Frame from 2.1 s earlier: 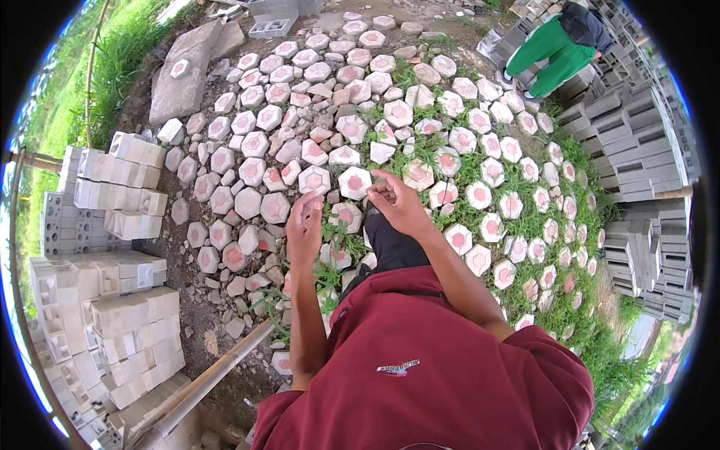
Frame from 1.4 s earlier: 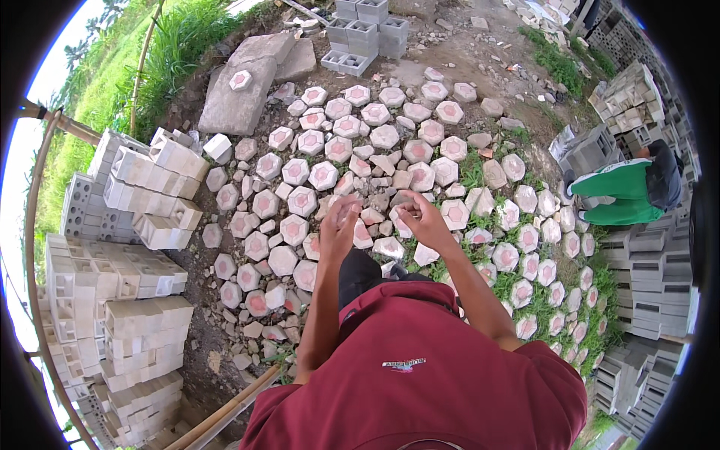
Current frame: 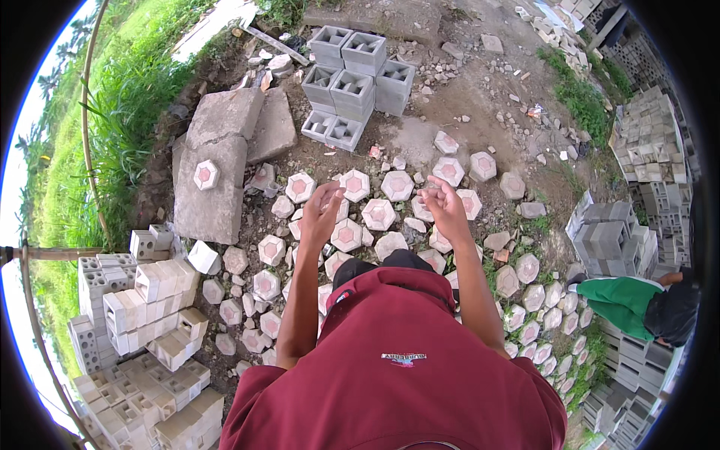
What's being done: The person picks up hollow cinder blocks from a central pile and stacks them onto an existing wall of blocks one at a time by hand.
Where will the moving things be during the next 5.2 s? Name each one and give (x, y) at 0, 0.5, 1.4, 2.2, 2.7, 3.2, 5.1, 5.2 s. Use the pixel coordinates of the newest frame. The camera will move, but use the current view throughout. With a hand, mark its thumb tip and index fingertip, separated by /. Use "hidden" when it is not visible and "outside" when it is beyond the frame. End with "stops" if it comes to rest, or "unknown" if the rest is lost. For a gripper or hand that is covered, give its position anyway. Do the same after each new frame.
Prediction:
square hollow gray cinder block: (363, 52) (363, 52) (363, 52) (363, 52) (364, 56) (370, 57) (367, 60) (362, 71)
left hand: (339, 193)/(338, 185) (339, 107)/(340, 107) (346, 37)/(345, 41) (353, 45)/(352, 55) (359, 58)/(351, 71) (361, 59)/(356, 67) (389, 59)/(381, 83) (385, 72)/(378, 99)
right hand: (425, 193)/(428, 179) (392, 102)/(395, 95) (387, 23)/(387, 23) (382, 31)/(385, 30) (366, 43)/(370, 44) (373, 45)/(375, 45) (345, 40)/(334, 50) (338, 51)/(326, 61)

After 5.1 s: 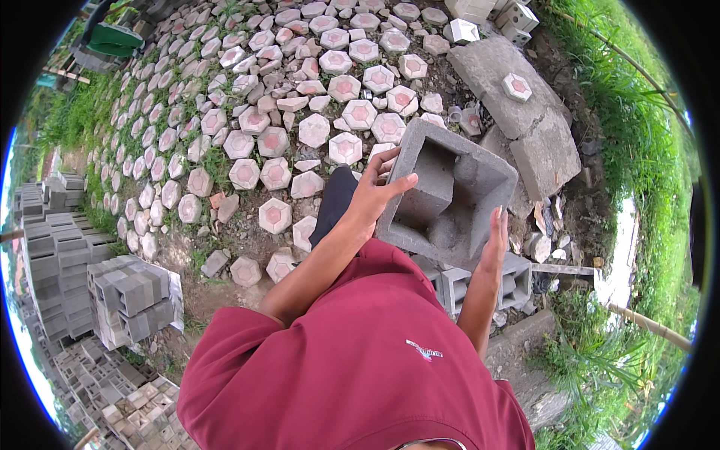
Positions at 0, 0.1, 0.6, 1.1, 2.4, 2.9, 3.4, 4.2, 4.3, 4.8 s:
square hollow gray cinder block: (447, 193) (437, 164) (351, 35) outside outside outside outside outside outside outside
left hand: (414, 181)/(401, 153) (402, 151)/(387, 129) (309, 28)/(295, 28) outside/(259, 9) outside outside outside outside outside outside/(155, 0)
right hand: (495, 211)/(496, 210) (488, 178)/(492, 179) (415, 20)/(407, 34) outside outside outside outside outside outside outside

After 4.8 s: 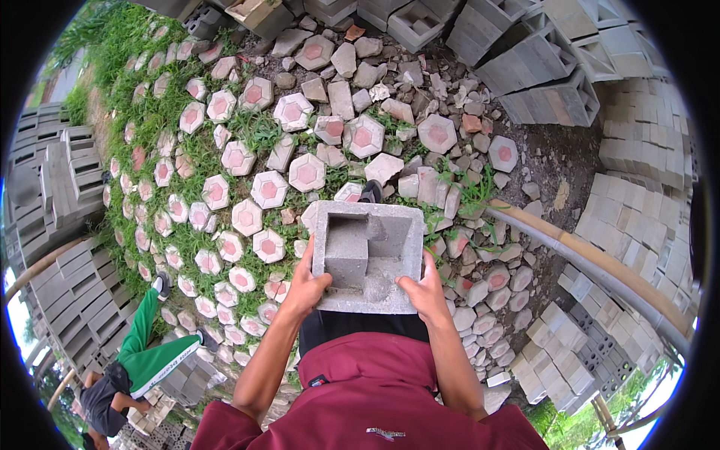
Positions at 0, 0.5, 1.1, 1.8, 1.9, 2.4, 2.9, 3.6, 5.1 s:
square hollow gray cinder block: (367, 256) (400, 95) (411, 34) (425, 28) (422, 27) (420, 25) (420, 19) outside hidden
left hand: (329, 280)/(319, 235) (359, 128)/(352, 96) (379, 36)/(379, 22) (414, 34)/(407, 39) (412, 33)/(403, 36) (411, 28)/(400, 32) (411, 24)/(400, 30) (383, 31)/(372, 29) (209, 314)/(217, 319)
right hand: (401, 276)/(413, 247) (426, 142)/(436, 131) (424, 60)/(432, 61) (434, 46)/(443, 49) (430, 44)/(440, 47) (428, 36)/(437, 39) (425, 32)/(435, 39) (413, 23)/(413, 17) (157, 292)/(159, 291)

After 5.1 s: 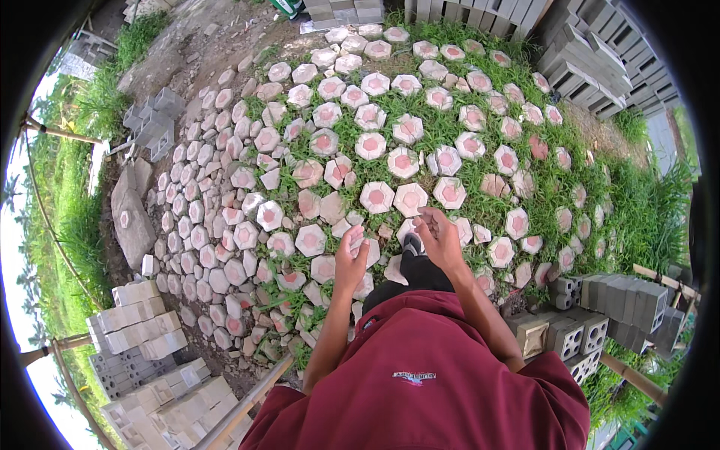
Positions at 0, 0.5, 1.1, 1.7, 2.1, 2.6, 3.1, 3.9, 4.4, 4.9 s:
left hand: (366, 240)/(358, 226) (298, 234)/(288, 228) (192, 191)/(187, 189) (152, 165)/(150, 165) (133, 157)/(133, 159) (120, 163)/(121, 165) (115, 154)/(116, 155) (112, 129)/(112, 130) (111, 122)/(112, 123) (113, 120)/(114, 121)
right hand: (419, 223)/(421, 213) (327, 183)/(324, 177) (207, 148)/(207, 144) (160, 137)/(163, 136) (140, 126)/(143, 127) (131, 131)/(135, 130) (124, 125)/(127, 125) (115, 114)/(117, 114) (115, 106)/(118, 105) (119, 99)/(121, 99)

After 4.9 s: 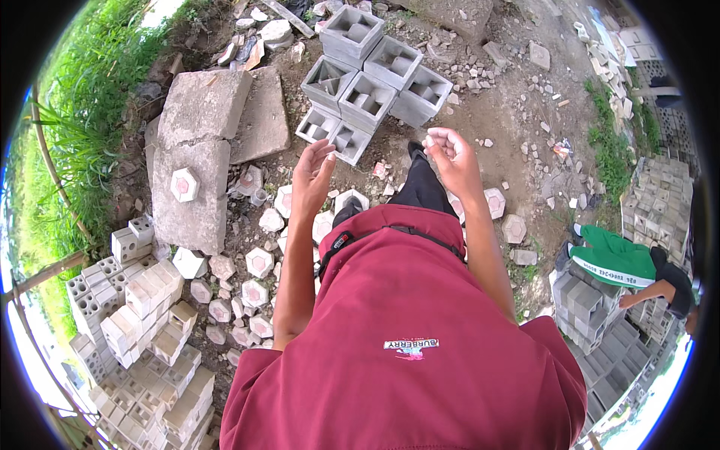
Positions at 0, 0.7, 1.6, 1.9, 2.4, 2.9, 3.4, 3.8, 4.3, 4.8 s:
square hollow gray cinder block: (352, 33) (352, 33) (351, 34) (366, 33) (370, 72) (362, 225) (372, 385) (360, 421) (329, 440) outside
left hand: (333, 155)/(327, 140) (364, 51)/(350, 54) (355, 54)/(341, 54) (371, 59)/(355, 57) (399, 113)/(369, 116) (414, 236)/(378, 261) (413, 372)/(396, 387) (385, 402)/(384, 412) (351, 424)/(356, 429) (353, 440)/(356, 443)
right hand: (429, 139)/(429, 133) (421, 27)/(421, 24) (372, 27)/(372, 24) (395, 29)/(390, 21) (399, 45)/(381, 47) (370, 173)/(340, 177) (344, 370)/(327, 346) (336, 414)/(325, 402) (308, 433)/(304, 425) (318, 447)/(314, 440)

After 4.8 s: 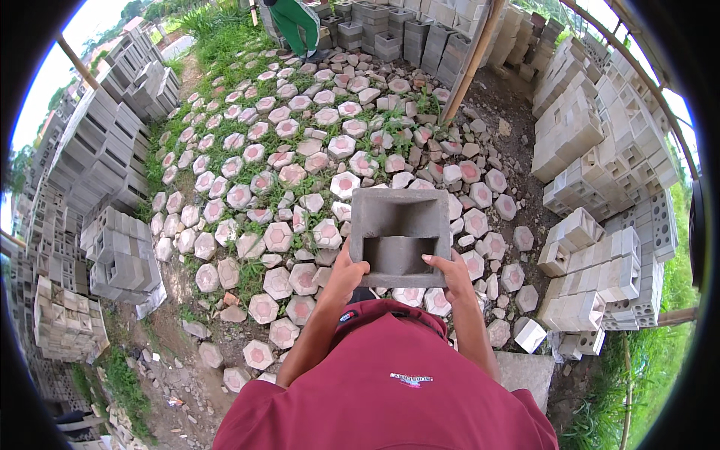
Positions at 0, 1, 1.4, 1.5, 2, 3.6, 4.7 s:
square hollow gray cinder block: (401, 237) (373, 95) (370, 67) (368, 65) (359, 40) (372, 23) (381, 40)
left hand: (367, 269)/(362, 234) (349, 112)/(343, 99) (352, 82)/(347, 74) (351, 78)/(347, 71) (339, 48)/(341, 43) (357, 21)/(360, 24) (370, 36)/(371, 38)
right hand: (428, 259)/(432, 247) (400, 107)/(399, 109) (398, 74)/(396, 75) (395, 70)/(394, 72) (377, 46)/(378, 50) (379, 24)/(380, 27) (386, 42)/(387, 46)

